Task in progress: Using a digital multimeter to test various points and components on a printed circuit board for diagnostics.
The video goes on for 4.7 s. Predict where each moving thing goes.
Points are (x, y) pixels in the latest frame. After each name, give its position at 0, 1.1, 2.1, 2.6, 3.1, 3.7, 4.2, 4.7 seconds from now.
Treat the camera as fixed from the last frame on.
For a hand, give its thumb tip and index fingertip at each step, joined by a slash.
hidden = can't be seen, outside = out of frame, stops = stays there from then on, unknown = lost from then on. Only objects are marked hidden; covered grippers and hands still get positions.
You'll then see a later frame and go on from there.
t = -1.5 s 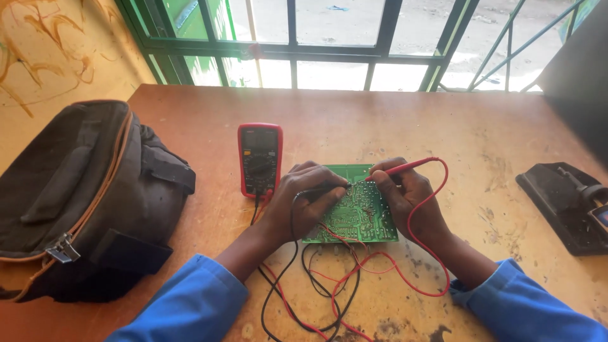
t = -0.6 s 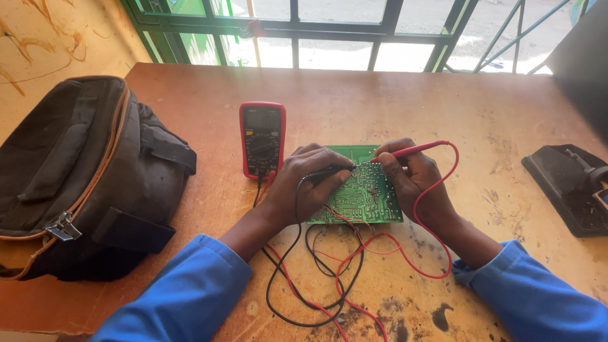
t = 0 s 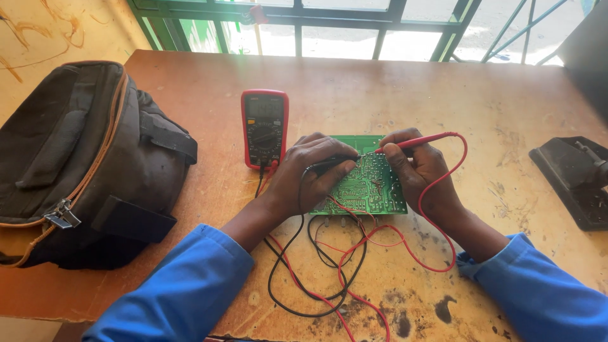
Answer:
red multimeter probe: (411, 143) (411, 144) (411, 144) (410, 145) (410, 145) (410, 146) (410, 145) (428, 137)
right hand: (390, 146)/(384, 145) (389, 145)/(385, 144) (387, 146)/(383, 144) (387, 147)/(382, 144) (387, 147)/(381, 145) (386, 148)/(381, 146) (385, 147)/(380, 146) (406, 134)/(397, 137)

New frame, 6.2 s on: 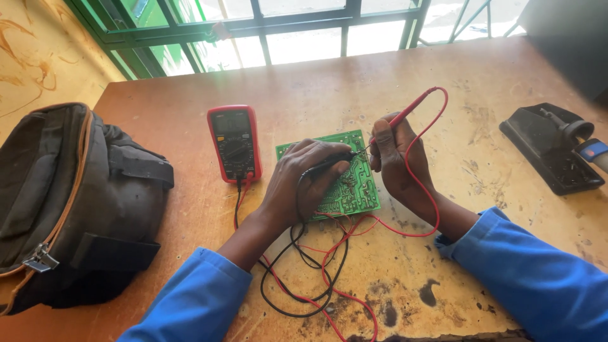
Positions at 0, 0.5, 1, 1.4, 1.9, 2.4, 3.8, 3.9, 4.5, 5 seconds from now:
red multimeter probe: (398, 119) (396, 113) (392, 114) (392, 115) (392, 120) (400, 137) (402, 142) stops
right hand: (377, 119)/(372, 138) (375, 120)/(369, 138) (369, 123)/(366, 139) (369, 124)/(367, 138) (371, 123)/(366, 140) (373, 136)/(368, 146) (373, 140)/(364, 145) stops

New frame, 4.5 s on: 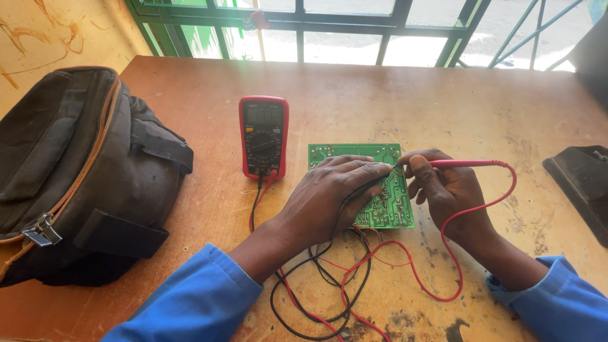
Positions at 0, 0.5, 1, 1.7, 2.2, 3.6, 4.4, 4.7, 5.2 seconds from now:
black multimeter probe: (365, 186) (365, 187) (361, 185) (314, 158) (309, 155) stops
left hand: (380, 187)/(390, 171) (380, 188)/(391, 171) (379, 185)/(387, 170) (330, 155)/(333, 173) (324, 144)/(320, 161) (328, 144)/(326, 163) stops

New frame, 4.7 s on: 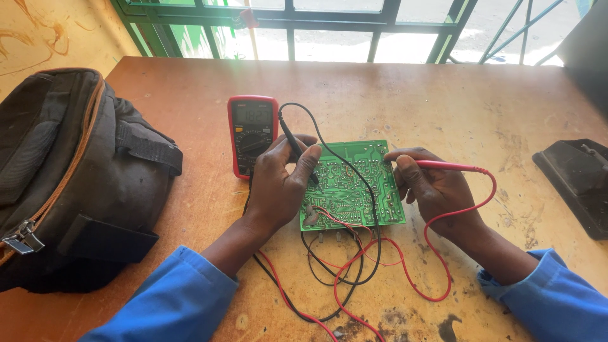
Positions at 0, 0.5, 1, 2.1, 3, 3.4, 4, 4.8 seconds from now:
right hand: (402, 159)/(387, 158) (401, 159)/(387, 158) (401, 159)/(387, 158) (401, 160)/(387, 159) (401, 160)/(387, 157) (401, 160)/(387, 158) (400, 161)/(387, 158) (395, 162)/(403, 155)

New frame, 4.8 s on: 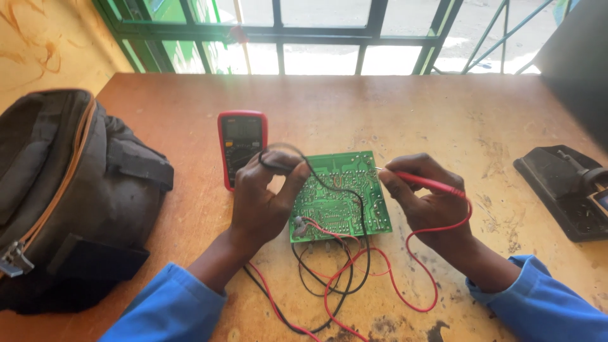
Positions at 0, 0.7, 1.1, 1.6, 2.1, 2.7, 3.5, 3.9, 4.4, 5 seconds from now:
red multimeter probe: (420, 181) (366, 182) (365, 192) (362, 192) (361, 199) (360, 200) stops
black multimeter probe: (288, 168) (285, 185) (284, 188) (286, 197) (287, 203) (287, 204) (285, 208) (289, 208) stops
left hand: (310, 162)/(306, 167) (305, 179)/(310, 170) (306, 182)/(311, 174) (308, 191)/(312, 182) (311, 194)/(309, 188) (308, 195)/(311, 192) (304, 196)/(294, 202) (314, 199)/(293, 208) (310, 199)/(302, 200) (305, 198)/(300, 199)
right hand: (380, 173)/(387, 166) (336, 180)/(337, 166) (336, 190)/(335, 175) (335, 189)/(336, 176) (336, 197)/(338, 182) (333, 197)/(336, 184) (338, 204)/(333, 184) stops

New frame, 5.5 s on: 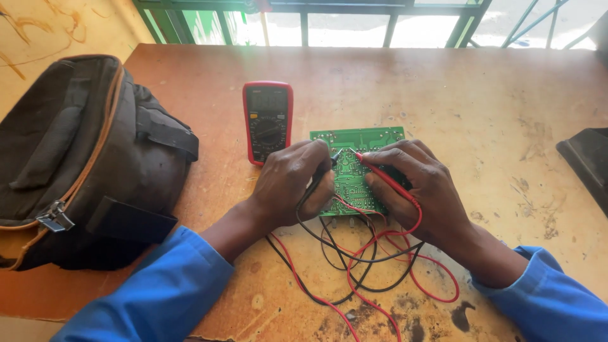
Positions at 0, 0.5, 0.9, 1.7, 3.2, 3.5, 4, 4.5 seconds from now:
red multimeter probe: (386, 179) (381, 176) (382, 177) (383, 176) (380, 176) (380, 176) (382, 176) (401, 171)
right hand: (367, 176)/(364, 159) (364, 177)/(363, 158) (364, 177)/(361, 158) (365, 176)/(359, 157) (362, 178)/(357, 158) (363, 179)/(356, 158) (364, 178)/(359, 158) (387, 171)/(381, 156)

